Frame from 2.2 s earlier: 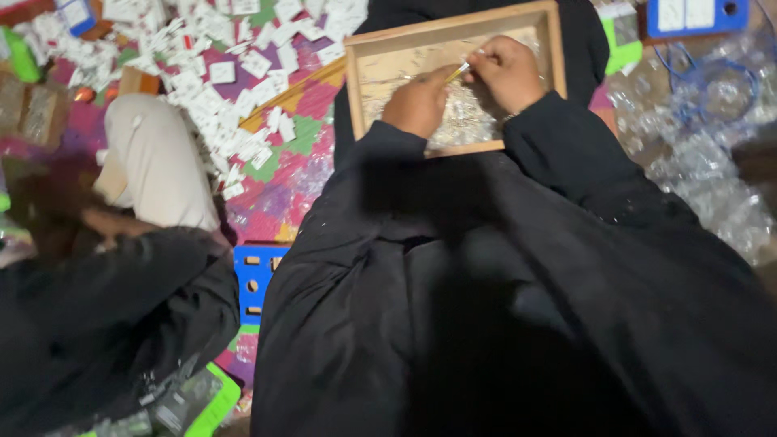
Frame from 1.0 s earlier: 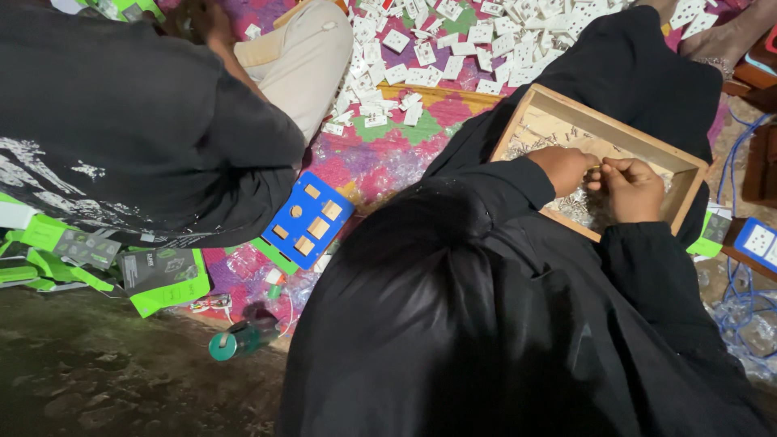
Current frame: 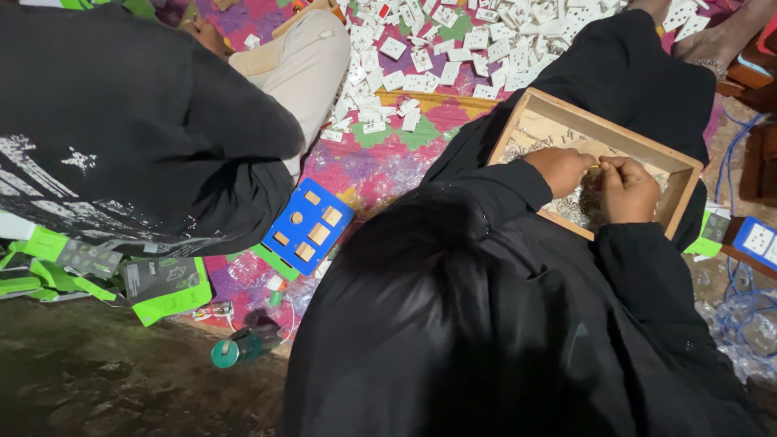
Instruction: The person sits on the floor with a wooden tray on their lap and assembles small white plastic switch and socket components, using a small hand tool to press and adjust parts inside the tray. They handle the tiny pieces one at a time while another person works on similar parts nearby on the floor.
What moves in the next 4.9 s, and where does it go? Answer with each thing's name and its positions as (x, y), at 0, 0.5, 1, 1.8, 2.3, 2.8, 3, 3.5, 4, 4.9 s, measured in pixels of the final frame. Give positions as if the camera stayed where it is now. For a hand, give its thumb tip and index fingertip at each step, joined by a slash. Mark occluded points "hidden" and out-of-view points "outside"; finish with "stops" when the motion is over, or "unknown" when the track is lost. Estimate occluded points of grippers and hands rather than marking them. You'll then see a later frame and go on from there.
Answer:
small yellow screwdriver: (594, 168) (597, 162) (602, 163) (582, 172) (567, 178) (569, 173) (570, 163) (573, 161) (569, 159) (593, 166)
left hand: (593, 170)/(604, 161) (603, 164)/(614, 157) (602, 166)/(607, 162) (582, 172)/(579, 168) (565, 173)/(561, 171) (574, 181)/(577, 180) (573, 176)/(574, 176) (564, 168)/(563, 160) (566, 167)/(566, 157) (588, 175)/(596, 162)
right hand: (606, 158)/(603, 156) (608, 152)/(606, 147) (619, 156)/(612, 153) (590, 169)/(585, 168) (574, 195)/(572, 200) (566, 195)/(572, 200) (576, 184)/(580, 189) (579, 193)/(581, 198) (600, 180)/(593, 183) (567, 203)/(577, 186)

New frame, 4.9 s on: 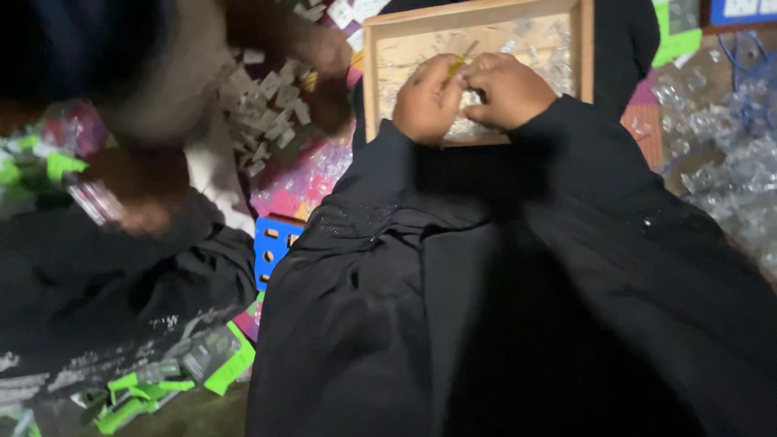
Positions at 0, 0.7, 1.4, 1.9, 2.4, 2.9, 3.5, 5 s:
left hand: (458, 78)/(459, 60) (299, 139)/(285, 133) (463, 73)/(459, 73) (463, 68)/(451, 63) (453, 65)/(456, 49) (452, 66)/(454, 56) (451, 68)/(450, 61) (456, 67)/(453, 64)
right hand: (466, 110)/(466, 87) (469, 86)/(463, 76) (470, 74)/(462, 57) (465, 73)/(469, 66) (478, 29)/(475, 38) (476, 24)/(472, 34) (463, 47)/(461, 53) (473, 40)/(470, 42)

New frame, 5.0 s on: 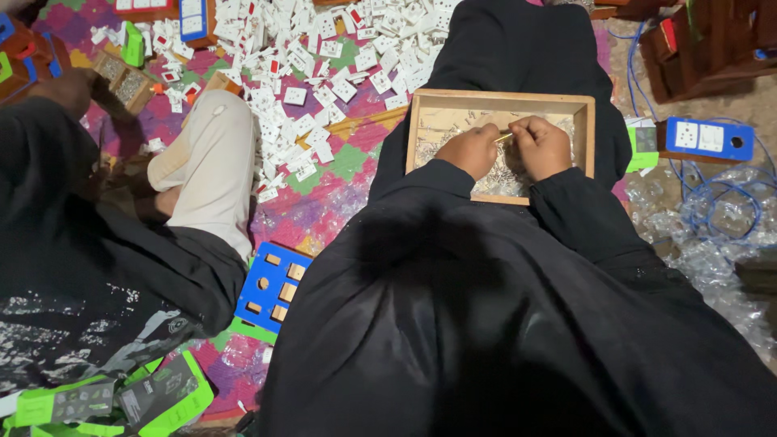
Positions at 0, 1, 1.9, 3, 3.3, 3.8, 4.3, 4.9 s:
small yellow screwdriver: (504, 136) hidden (486, 126) (472, 124) (482, 125) (495, 122) stops
left hand: (496, 140)/(493, 138) (499, 134)/(494, 132) (482, 129)/(474, 126) (482, 127)/(473, 129) (493, 124)/(486, 121) (506, 138)/(496, 123) (502, 128)/(496, 122) (511, 127)/(499, 124)
right hand: (514, 123)/(509, 124) (502, 132)/(496, 132) (491, 157)/(500, 164) (510, 143)/(510, 125) (491, 152)/(487, 140) (500, 124)/(499, 106) (501, 127)/(500, 105) (502, 128)/(499, 123)

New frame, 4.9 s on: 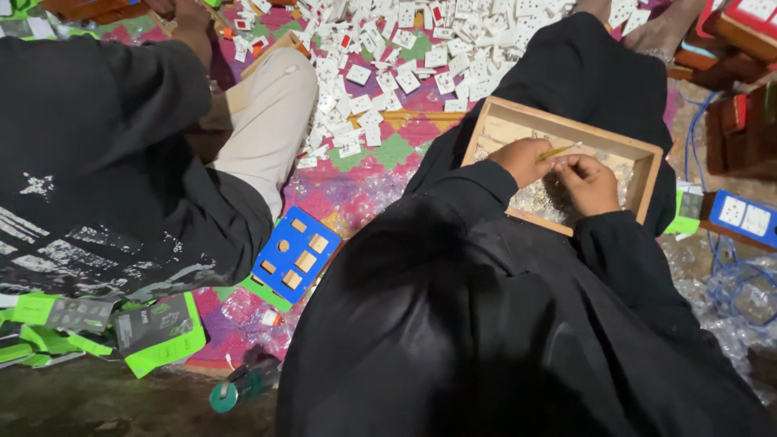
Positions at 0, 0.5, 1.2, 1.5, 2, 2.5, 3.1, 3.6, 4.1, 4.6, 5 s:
small yellow screwdriver: (554, 153) (558, 157) (557, 160) (562, 164) (555, 167) (552, 170) (551, 165) (545, 169) (549, 162) (531, 154) (533, 159)
small metal terminal piece: hidden hidden (573, 161) (579, 162) (565, 164) (560, 167) (560, 166) (558, 167) (556, 169) (548, 173) (549, 171)
left hand: (567, 161)/(555, 155) (571, 164)/(559, 158) (560, 165)/(554, 155) (559, 169)/(559, 163) (553, 171)/(549, 167) (550, 174)/(550, 168) (548, 170)/(540, 169) (555, 175)/(547, 169) (551, 168)/(547, 161) (533, 164)/(537, 157) (542, 170)/(541, 168)
right hand: (557, 159)/(555, 154) (560, 157)/(557, 161) (571, 153)/(569, 155) (583, 146)/(579, 153) (566, 158)/(565, 157) (562, 164)/(562, 163) (562, 158)/(555, 163) (547, 177)/(550, 177) (554, 167)/(552, 175) (551, 177)/(547, 184) (548, 175)/(551, 180)

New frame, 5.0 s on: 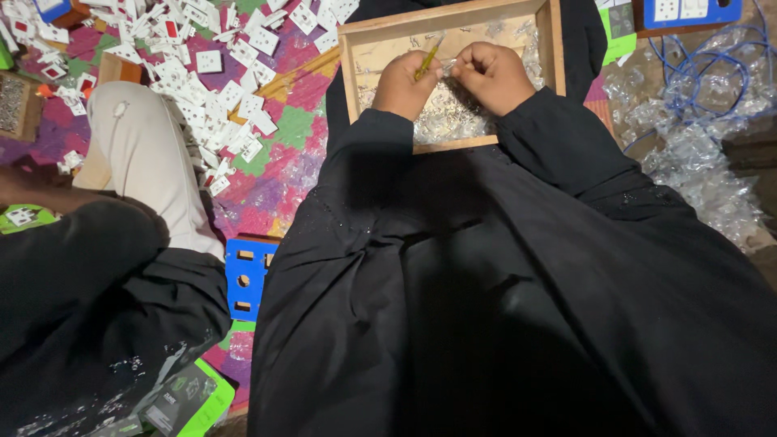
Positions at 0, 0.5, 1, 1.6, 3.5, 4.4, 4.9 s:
small yellow screwdriver: (427, 61) (433, 61) (437, 60) (447, 40) hidden (465, 13) (454, 16)
left hand: (442, 68)/(441, 66) (443, 70)/(435, 67) (447, 66)/(442, 59) (456, 45)/(446, 41) (336, 21)/(340, 15) (459, 20)/(460, 12) (452, 17)/(449, 12)
right hand: (453, 70)/(458, 73) (456, 64)/(456, 65) (456, 62)/(458, 64) (456, 53)/(458, 55) (458, 11)/(458, 13) outside (459, 2)/outside

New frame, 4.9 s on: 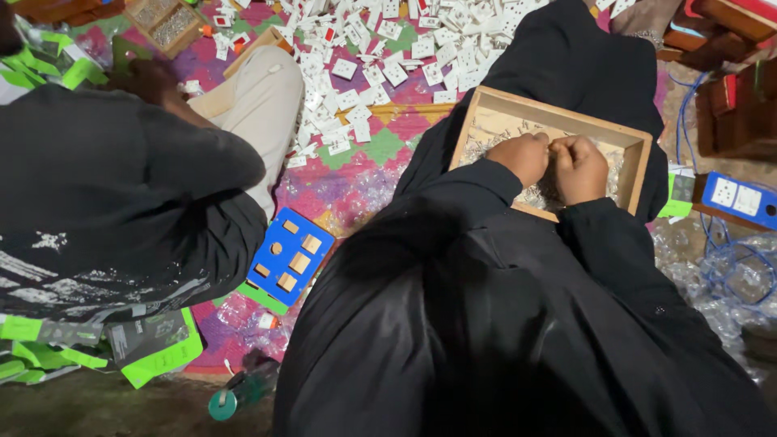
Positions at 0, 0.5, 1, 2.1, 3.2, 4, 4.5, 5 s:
right hand: (558, 139)/(557, 135) (547, 158)/(577, 108) (553, 153)/(551, 153) (571, 144)/(571, 146) (548, 164)/(541, 166) (544, 156)/(546, 159) (551, 148)/(550, 154) (547, 155)/(544, 156)

